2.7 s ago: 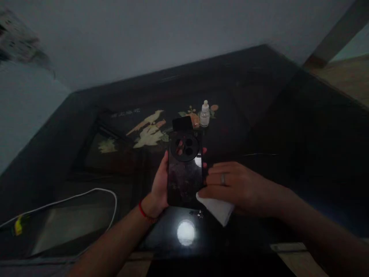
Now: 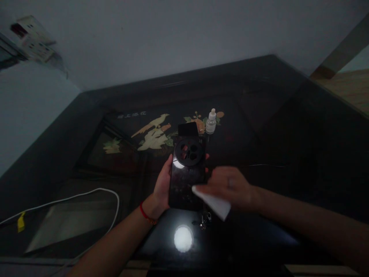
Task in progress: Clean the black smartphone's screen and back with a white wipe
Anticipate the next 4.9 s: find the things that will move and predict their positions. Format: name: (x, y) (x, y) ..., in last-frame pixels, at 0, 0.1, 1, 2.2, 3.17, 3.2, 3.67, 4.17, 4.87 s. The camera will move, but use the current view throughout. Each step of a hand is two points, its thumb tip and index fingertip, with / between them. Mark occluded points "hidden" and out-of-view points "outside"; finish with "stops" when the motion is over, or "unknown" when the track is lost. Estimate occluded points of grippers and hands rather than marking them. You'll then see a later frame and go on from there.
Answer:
black phone case with charm: (187, 174) (189, 175) (200, 187) (203, 193) (198, 186) (197, 185) (201, 188) stops
white wipe: (214, 203) (219, 179) (232, 148) (213, 189) (229, 172) (230, 174) (230, 165) (209, 193) (220, 171)
left hand: (175, 155)/(201, 155) (177, 155)/(203, 156) (185, 164)/(216, 171) (192, 171)/(219, 179) (182, 165)/(211, 176) (181, 164)/(210, 176) (185, 166)/(216, 178) unknown
right hand: (206, 197)/(199, 192) (208, 187)/(199, 182) (219, 147)/(217, 148) (213, 185)/(202, 184) (226, 162)/(222, 166) (225, 165)/(221, 169) (224, 154)/(213, 153) (208, 178)/(203, 178) (222, 159)/(215, 159)

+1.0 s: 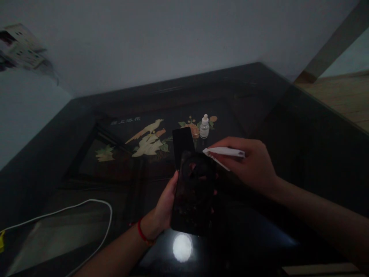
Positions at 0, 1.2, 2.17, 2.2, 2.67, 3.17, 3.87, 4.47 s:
white wipe: (224, 152) (207, 194) (222, 177) (223, 178) (222, 170) (203, 200) (213, 176) (211, 169)
left hand: (180, 169)/(210, 176) (186, 177)/(213, 183) (176, 171)/(205, 181) (176, 170)/(205, 181) (179, 172)/(211, 183) unknown
right hand: (212, 152)/(209, 153) (207, 190)/(197, 190) (218, 167)/(215, 171) (218, 170)/(214, 174) (216, 159)/(206, 158) (201, 184)/(197, 184) (214, 164)/(208, 164) (208, 164)/(199, 166)

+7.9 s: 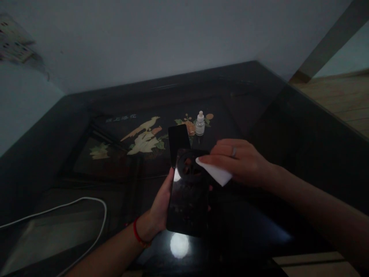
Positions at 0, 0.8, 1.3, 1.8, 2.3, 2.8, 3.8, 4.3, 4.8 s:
black phone case with charm: (190, 192) (196, 199) (194, 206) (193, 208) (191, 209) (182, 188) (155, 153) (149, 149) (149, 149)
black smartphone: (179, 140) (179, 140) (179, 140) (179, 140) (179, 140) (179, 140) (179, 140) (178, 149) (165, 153)
white wipe: (217, 173) (213, 159) (213, 161) (214, 187) (211, 162) (208, 203) (211, 147) (197, 144) (198, 147)
left hand: (176, 169)/(203, 182) (180, 172)/(210, 186) (184, 178)/(213, 193) unknown
right hand: (209, 164)/(201, 163) (210, 153)/(199, 154) (208, 159)/(198, 166) (209, 172)/(203, 177) (209, 159)/(198, 161) (208, 193)/(197, 196) (209, 144)/(204, 147) (196, 140)/(191, 137) (200, 141)/(191, 141)

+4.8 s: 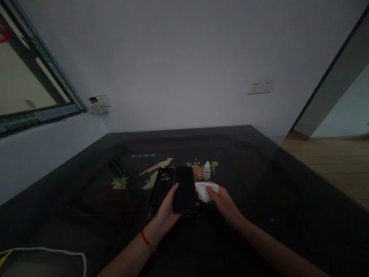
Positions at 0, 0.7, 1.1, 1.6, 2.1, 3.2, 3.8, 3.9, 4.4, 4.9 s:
black smartphone: (184, 191) (196, 227) (196, 228) (195, 232) (198, 232) (191, 220) (198, 232) (198, 235) (198, 223) (196, 228)
white wipe: (205, 191) (222, 202) (227, 185) (198, 203) (192, 218) (202, 188) (203, 194) (204, 195) (188, 245) (202, 197)
left hand: (180, 186)/(189, 186) (181, 211)/(184, 196) (183, 210)/(185, 195) (182, 211)/(188, 199) (179, 205)/(195, 203) (177, 201)/(185, 192) (181, 207)/(192, 196) (183, 208)/(195, 199) (179, 202)/(196, 199) (180, 204)/(193, 198)
right hand: (207, 186)/(200, 185) (225, 202)/(215, 198) (224, 186)/(216, 179) (200, 210)/(189, 200) (199, 218)/(187, 207) (206, 194)/(195, 186) (204, 204)/(195, 192) (202, 211)/(192, 199) (197, 247)/(185, 234) (197, 223)/(189, 209)

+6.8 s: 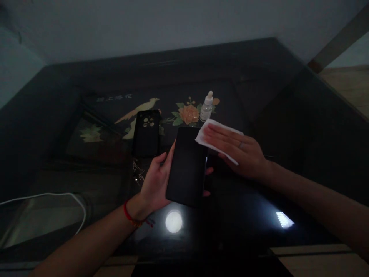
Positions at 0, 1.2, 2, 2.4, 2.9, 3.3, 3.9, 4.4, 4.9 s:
black smartphone: (188, 166) (192, 169) (194, 171) (194, 173) (198, 179) (196, 173) (194, 168) (187, 163) (189, 168)
white wipe: (216, 138) (200, 186) (228, 128) (232, 126) (208, 139) (209, 136) (182, 217) (187, 222) (211, 138)
left hand: (168, 152)/(181, 139) (170, 155)/(182, 140) (174, 158)/(185, 142) (175, 158)/(185, 142) (175, 158)/(197, 149) (167, 151)/(194, 146) (162, 150)/(184, 143) (156, 146)/(178, 137) (162, 148)/(181, 139)
right hand: (218, 167)/(201, 154) (216, 190)/(201, 180) (223, 157)/(209, 144) (227, 149)/(213, 133) (209, 160)/(195, 146) (204, 164)/(190, 147) (197, 232)/(175, 220) (203, 237)/(181, 224) (212, 161)/(198, 148)

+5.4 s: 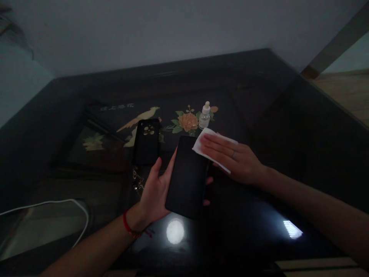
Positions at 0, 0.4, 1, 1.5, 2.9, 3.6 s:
black smartphone: (188, 177) (190, 178) (196, 173) (195, 177) (183, 173) (188, 175)
white wipe: (212, 147) (209, 147) (185, 206) (202, 150) (195, 187) (187, 208)
left hand: (163, 157)/(183, 148) (166, 158)/(184, 149) (171, 158)/(187, 151) (171, 159)/(187, 150) (168, 161)/(180, 149) (175, 164)/(188, 160)
right hand: (213, 167)/(200, 154) (207, 173)/(194, 160) (200, 210)/(181, 200) (201, 180)/(187, 167) (209, 202)/(192, 192) (207, 226)/(183, 216)

